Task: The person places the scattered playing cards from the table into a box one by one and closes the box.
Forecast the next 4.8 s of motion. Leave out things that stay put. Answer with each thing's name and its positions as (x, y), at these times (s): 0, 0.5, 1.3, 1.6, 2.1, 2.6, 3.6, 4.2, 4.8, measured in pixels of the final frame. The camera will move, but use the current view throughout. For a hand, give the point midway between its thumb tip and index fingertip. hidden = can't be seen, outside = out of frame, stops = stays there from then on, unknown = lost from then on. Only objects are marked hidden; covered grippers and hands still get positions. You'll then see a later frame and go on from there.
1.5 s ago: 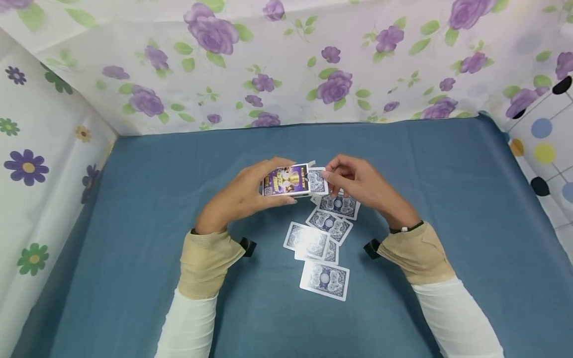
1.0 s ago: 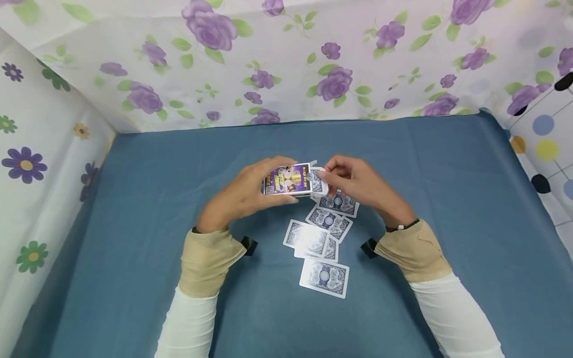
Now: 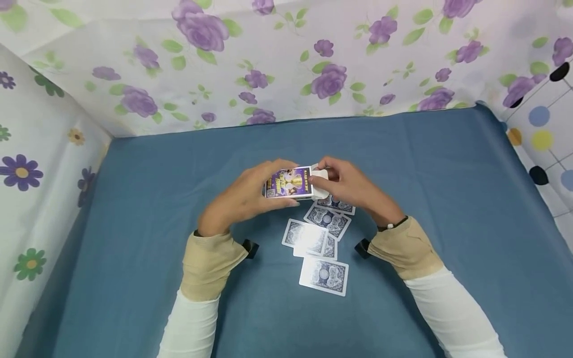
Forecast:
purple playing card box: (288, 183) (287, 183) (278, 190) (275, 199) (272, 200) (267, 195) stops
blue-backed playing card: (335, 203) (335, 203) (335, 203) (335, 203) (336, 201) (335, 202) (343, 192) (341, 189) (337, 181)
left hand: (294, 185) (292, 185) (284, 192) (281, 199) (275, 202) (272, 196) stops
right hand: (308, 178) (306, 177) (330, 169) (335, 189) (335, 197) (341, 200) (347, 179) (346, 175) (346, 172)

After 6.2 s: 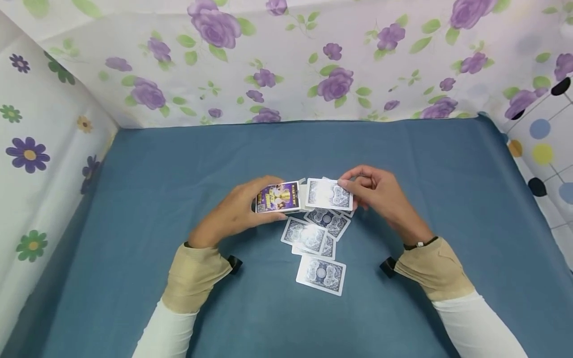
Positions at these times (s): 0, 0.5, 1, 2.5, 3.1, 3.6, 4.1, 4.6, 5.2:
purple playing card box: (278, 197) (280, 199) (283, 202) (280, 201) (282, 202) (283, 203) (286, 205) stops
blue-backed playing card: (329, 195) (325, 199) (322, 202) (310, 201) (306, 203) (300, 205) (297, 206) hidden hidden
left hand: (282, 201) (286, 203) (288, 205) (286, 203) (287, 205) (288, 206) (291, 207) stops
right hand: (338, 183) (332, 188) (328, 189) (326, 189) (322, 195) (317, 198) (316, 198) (311, 201) (315, 196)

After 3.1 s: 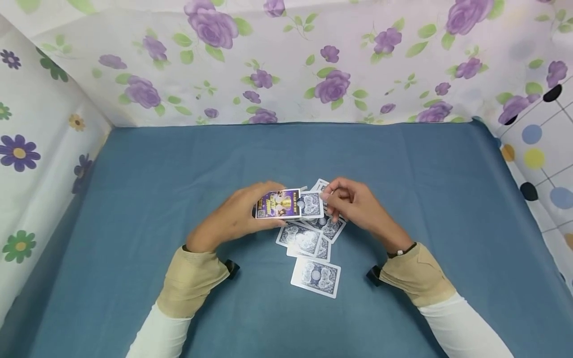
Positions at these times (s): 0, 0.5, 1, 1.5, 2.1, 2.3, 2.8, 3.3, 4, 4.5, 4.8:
blue-backed playing card: (331, 197) (331, 197) (331, 197) (331, 197) (331, 197) (331, 197) (331, 197) (334, 200) (336, 206) stops
right hand: (318, 197) (313, 200) (312, 200) (307, 203) (311, 198) (313, 194) (338, 186) (339, 202) stops

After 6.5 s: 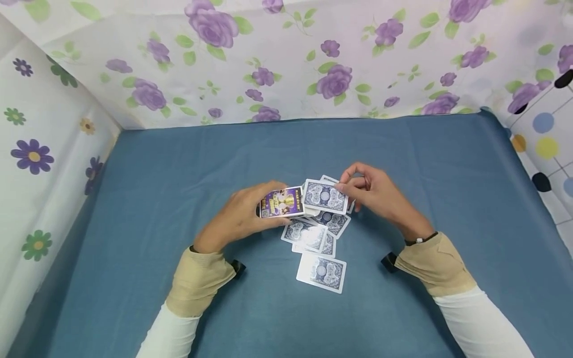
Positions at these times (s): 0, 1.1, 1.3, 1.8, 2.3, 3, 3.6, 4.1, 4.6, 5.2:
blue-backed playing card: (325, 197) (319, 202) (315, 203) (312, 200) (311, 198) (299, 204) hidden hidden hidden hidden
right hand: (336, 186) (326, 189) (322, 188) (321, 184) (325, 184) (315, 195) (307, 199) (305, 201) (307, 196) (333, 186)

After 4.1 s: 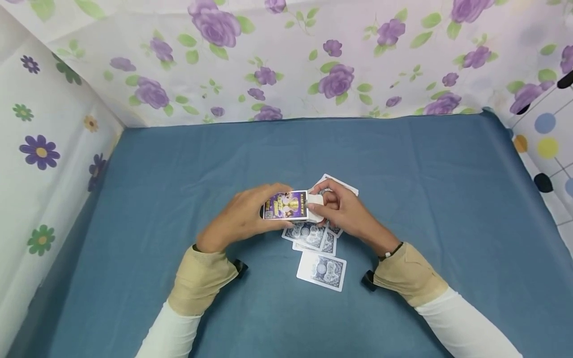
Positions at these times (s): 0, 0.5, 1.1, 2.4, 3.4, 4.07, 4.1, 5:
purple playing card box: (286, 206) (285, 205) (285, 204) (284, 204) (284, 205) (282, 203) (282, 203) (290, 165)
blue-backed playing card: (337, 193) (337, 193) (337, 193) (340, 196) (344, 182) (357, 158) (358, 157) (355, 128)
left hand: (289, 207) (289, 208) (289, 208) (289, 208) (288, 207) (286, 207) (286, 207) (294, 168)
right hand: (306, 199) (308, 195) (334, 185) (341, 199) (341, 187) (359, 170) (361, 168) (371, 142)

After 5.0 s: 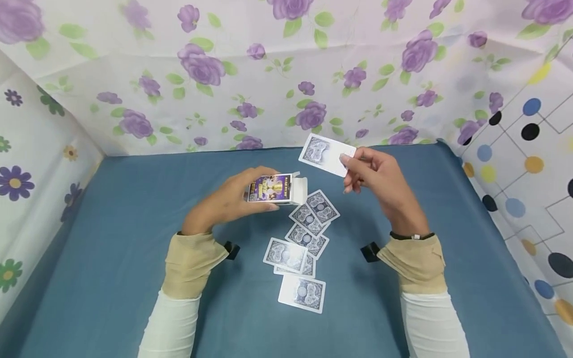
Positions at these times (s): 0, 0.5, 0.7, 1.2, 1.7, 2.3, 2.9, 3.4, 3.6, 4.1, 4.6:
blue-backed playing card: (327, 155) (318, 166) (316, 170) (313, 177) (313, 180) (305, 185) (300, 189) (291, 195) (288, 195) (287, 196) hidden
right hand: (342, 168) (332, 173) (329, 176) (326, 181) (328, 186) (320, 190) (315, 194) (305, 200) (305, 200) (305, 198) (297, 195)

